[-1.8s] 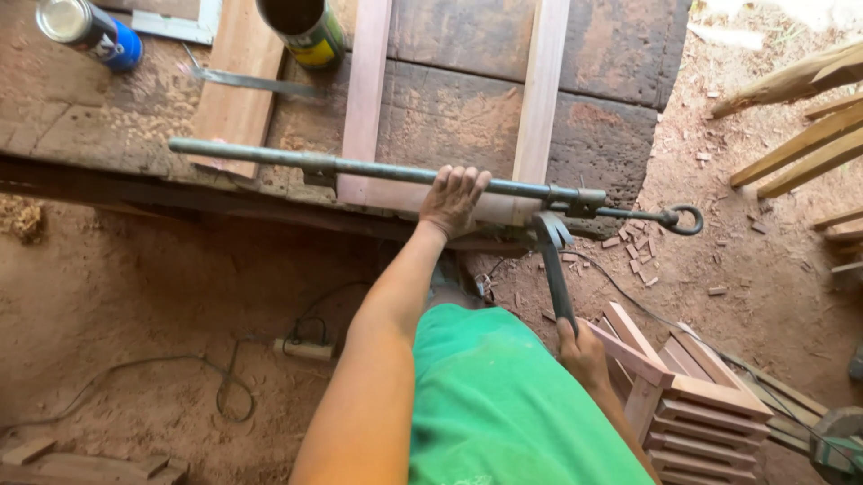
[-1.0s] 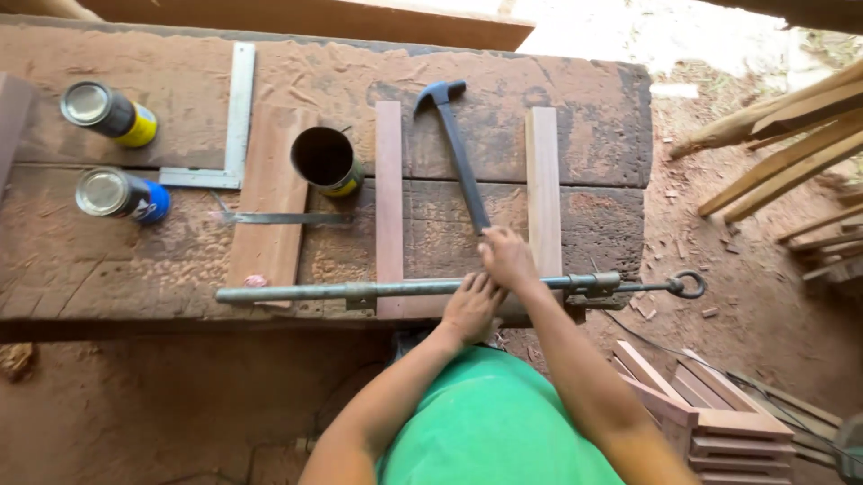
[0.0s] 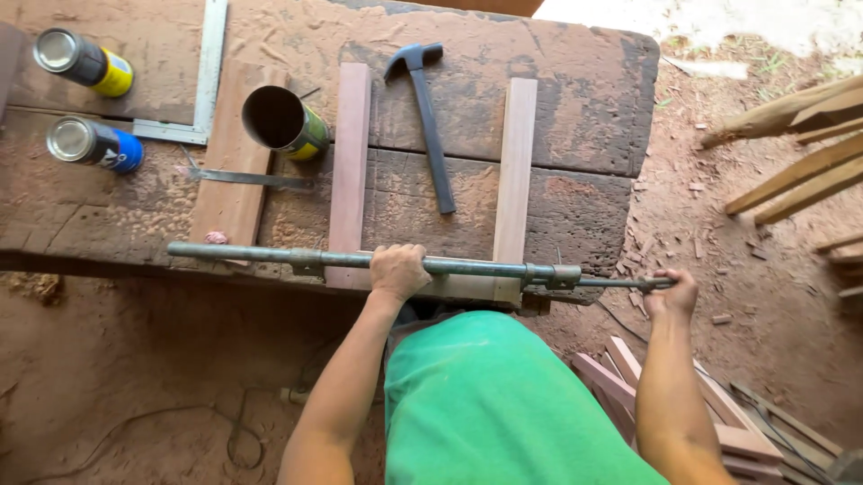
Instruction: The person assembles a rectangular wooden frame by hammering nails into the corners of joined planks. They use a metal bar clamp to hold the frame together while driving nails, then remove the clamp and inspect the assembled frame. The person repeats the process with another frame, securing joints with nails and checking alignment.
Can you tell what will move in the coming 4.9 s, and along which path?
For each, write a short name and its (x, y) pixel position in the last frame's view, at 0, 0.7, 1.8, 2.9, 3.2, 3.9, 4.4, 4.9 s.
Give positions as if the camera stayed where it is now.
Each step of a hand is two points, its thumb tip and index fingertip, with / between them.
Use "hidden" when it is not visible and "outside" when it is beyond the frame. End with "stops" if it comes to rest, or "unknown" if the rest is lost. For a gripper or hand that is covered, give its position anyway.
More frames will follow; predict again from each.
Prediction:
long metal bar clamp: (425, 265) (414, 263) (609, 118) (576, 169) stops
flat metal putty blade: (247, 178) (247, 178) (247, 178) (247, 178) (253, 192) (441, 312) (487, 325) (493, 320)
left hand: (421, 262)/(420, 259) (444, 269)/(449, 268) (382, 352)/(365, 346) (259, 366)/(247, 354) (158, 423)/(157, 420) (334, 326)/(341, 298) (375, 338)/(394, 288) (380, 338)/(396, 287)
right hand: (669, 265)/(678, 274) (564, 285)/(576, 251) (586, 196)/(605, 187) (280, 211)/(276, 197) (283, 194)/(282, 182) (435, 336)/(453, 318) (484, 349)/(497, 331) (491, 343)/(503, 325)

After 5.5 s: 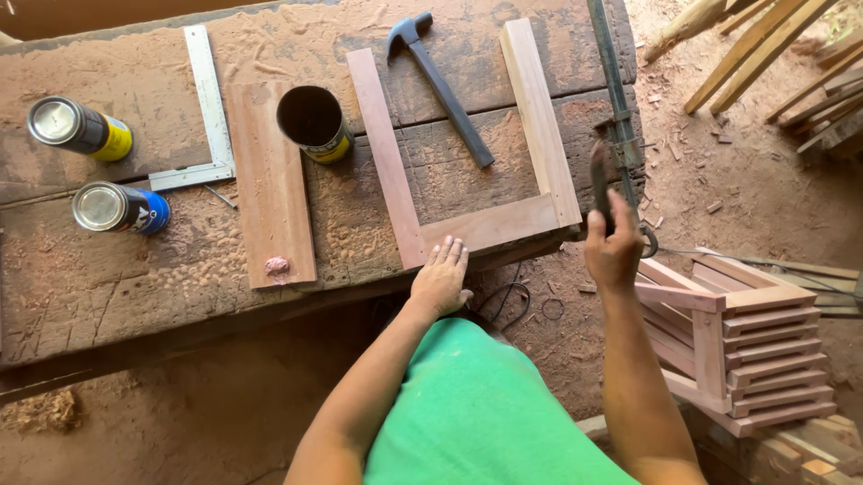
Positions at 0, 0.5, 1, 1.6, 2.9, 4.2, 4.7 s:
claw hammer: (444, 90) (444, 90) (444, 90) (444, 90) (444, 90) (444, 90) (413, 89)
flat metal putty blade: (600, 186) (554, 244) (550, 222) (408, 276) (206, 269) (174, 285) (174, 285)
small metal nail punch: (220, 197) (220, 197) (220, 197) (220, 197) (220, 197) (113, 207) (315, 345)
left hand: (470, 298)/(463, 249) (443, 316)/(425, 281) (431, 329)/(404, 302) (379, 334)/(353, 309) (205, 283)/(202, 267) (127, 212)/(103, 192) (328, 351)/(319, 344)
right hand: (593, 213)/(607, 190) (553, 268)/(555, 248) (543, 242)/(549, 221) (423, 292)/(417, 265) (423, 323)/(431, 309) (489, 222)/(495, 209) (446, 163)/(451, 119)

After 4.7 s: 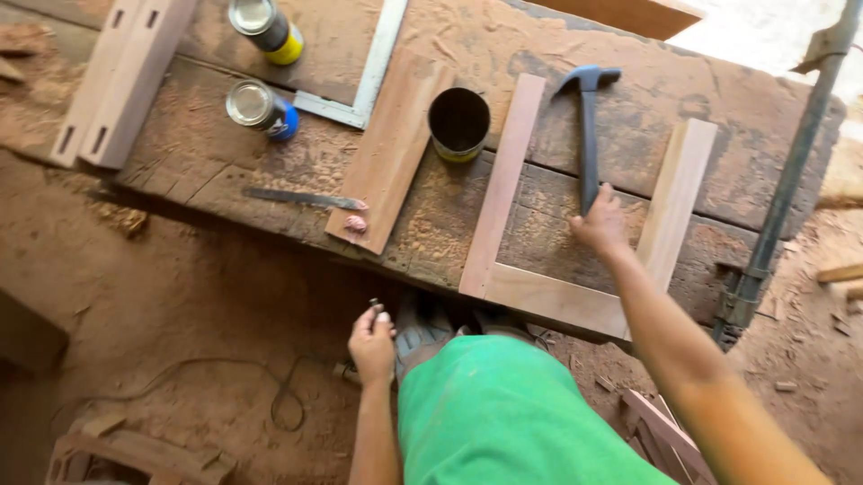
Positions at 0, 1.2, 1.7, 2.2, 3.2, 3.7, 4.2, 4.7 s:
claw hammer: (589, 139) (526, 335) (556, 351) (568, 353) (603, 408) (578, 341) (580, 345) (588, 348)
small metal nail punch: (376, 307) (470, 257) (471, 265) (477, 264) (489, 270) (468, 258) (480, 260) (487, 265)
left hand: (384, 320)/(380, 309) (473, 257)/(480, 254) (475, 267)/(479, 258) (485, 267)/(488, 261) (489, 270)/(494, 268) (472, 260)/(478, 257) (483, 262)/(486, 257) (487, 266)/(495, 260)
right hand: (576, 219)/(607, 184) (523, 371)/(539, 368) (554, 383)/(566, 379) (561, 383)/(568, 379) (578, 403)/(574, 390) (568, 359)/(577, 349) (569, 368)/(573, 365) (565, 369)/(572, 367)

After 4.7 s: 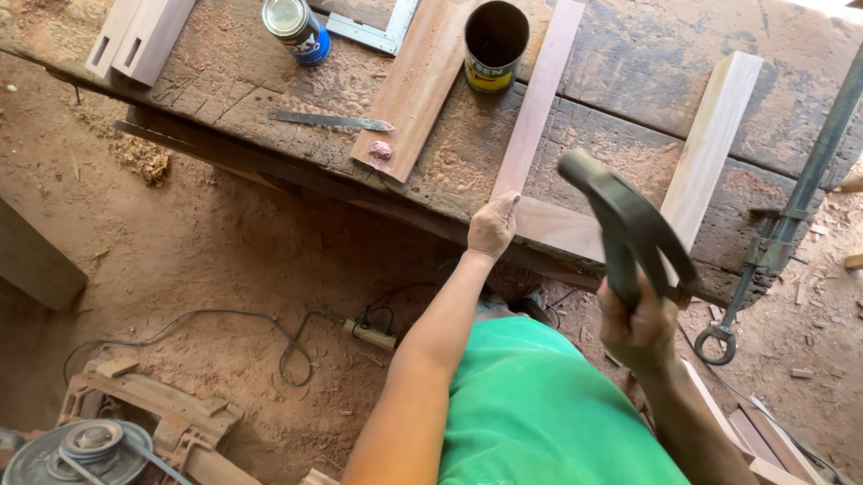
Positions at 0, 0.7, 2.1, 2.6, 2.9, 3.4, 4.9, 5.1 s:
claw hammer: (623, 256) (605, 285) (605, 287) (695, 375) (589, 274) (613, 285) (696, 371) (690, 368)
small metal nail punch: (512, 202) (492, 202) (513, 227) (515, 226) (515, 227) (506, 221) (568, 287) (581, 284)
left hand: (512, 203)/(521, 197) (495, 203)/(501, 197) (514, 225)/(520, 222) (512, 230)/(518, 219) (512, 228)/(521, 224) (508, 221)/(512, 216) (566, 296)/(567, 291) (581, 290)/(578, 285)
right hand: (594, 288)/(602, 286) (589, 331)/(603, 307) (590, 324)/(599, 307) (637, 364)/(631, 350) (578, 310)/(591, 302) (604, 319)/(606, 310) (670, 400)/(666, 393) (672, 393)/(668, 396)

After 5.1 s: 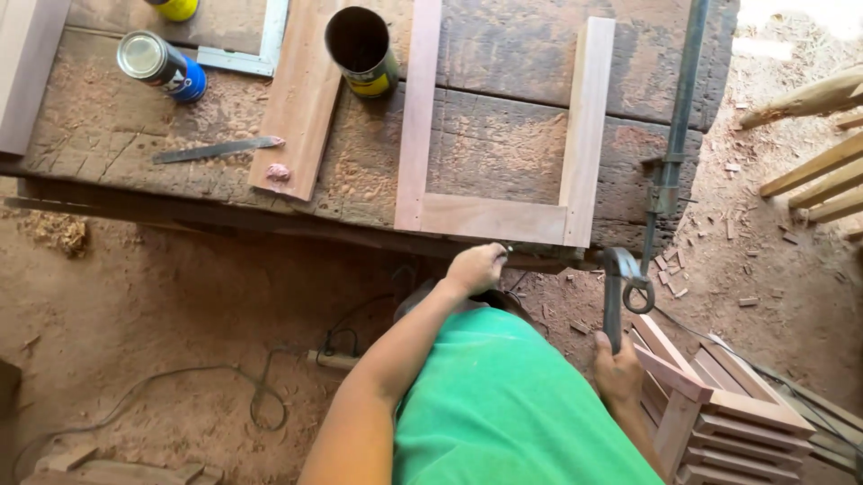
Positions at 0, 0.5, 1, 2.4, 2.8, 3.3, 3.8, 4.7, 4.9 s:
claw hammer: (614, 307) (611, 280) (630, 309) (598, 277) (624, 306) (626, 305) (622, 287) (624, 256) (604, 245)
small metal nail punch: (503, 253) (519, 236) (570, 206) (567, 199) (572, 179) stops
left hand: (503, 259)/(501, 255) (510, 239)/(510, 236) (553, 208)/(553, 204) (554, 216)/(561, 212) (551, 186)/(551, 182) (557, 184)/(557, 178) (556, 184)/(558, 177) (561, 191)/(561, 188) (557, 191)/(563, 186)
right hand: (601, 335)/(602, 339) (594, 307)/(594, 315) (619, 340)/(612, 354) (594, 311)/(604, 306) (616, 346)/(616, 340) (616, 341)/(614, 337) (616, 327)/(615, 320) (600, 289)/(619, 276) (597, 278)/(608, 281)

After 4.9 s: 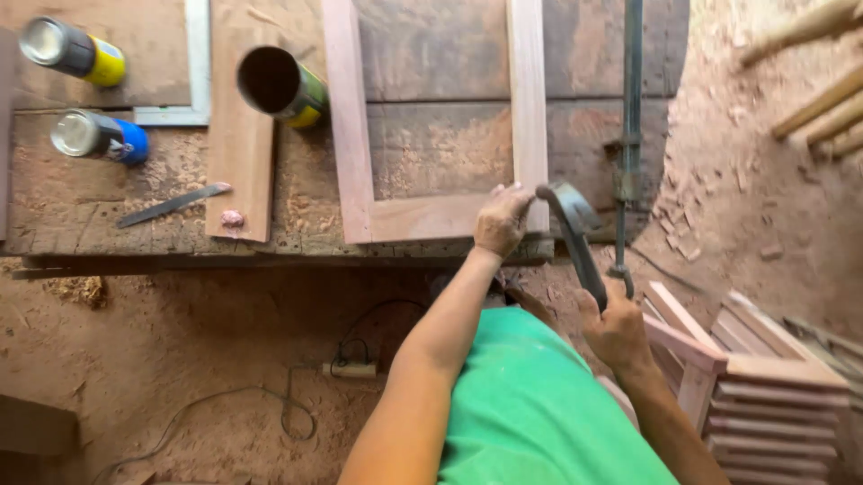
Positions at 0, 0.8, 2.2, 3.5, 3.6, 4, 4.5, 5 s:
claw hammer: (583, 256) (608, 315) (578, 334) (620, 348) (624, 329) (603, 311) (565, 257) (551, 262)
U-shaped wooden frame: (440, 131) (440, 131) (440, 131) (494, 149) (513, 129) (468, 84) (462, 110) (460, 112)
small metal nail punch: (525, 197) (385, 295) (252, 161) stops
left hand: (529, 200)/(533, 194) (392, 295)/(394, 285) (263, 175)/(268, 159) (527, 192)/(506, 215) (522, 168)/(506, 205) (424, 151)/(482, 134) (497, 52)/outside (483, 52)/outside
right hand: (577, 294)/(592, 293) (597, 344)/(595, 339) (547, 348)/(551, 344) (592, 371)/(586, 387) (595, 359)/(591, 374) (573, 346)/(588, 333) (558, 292)/(563, 287) (546, 288)/(548, 288)

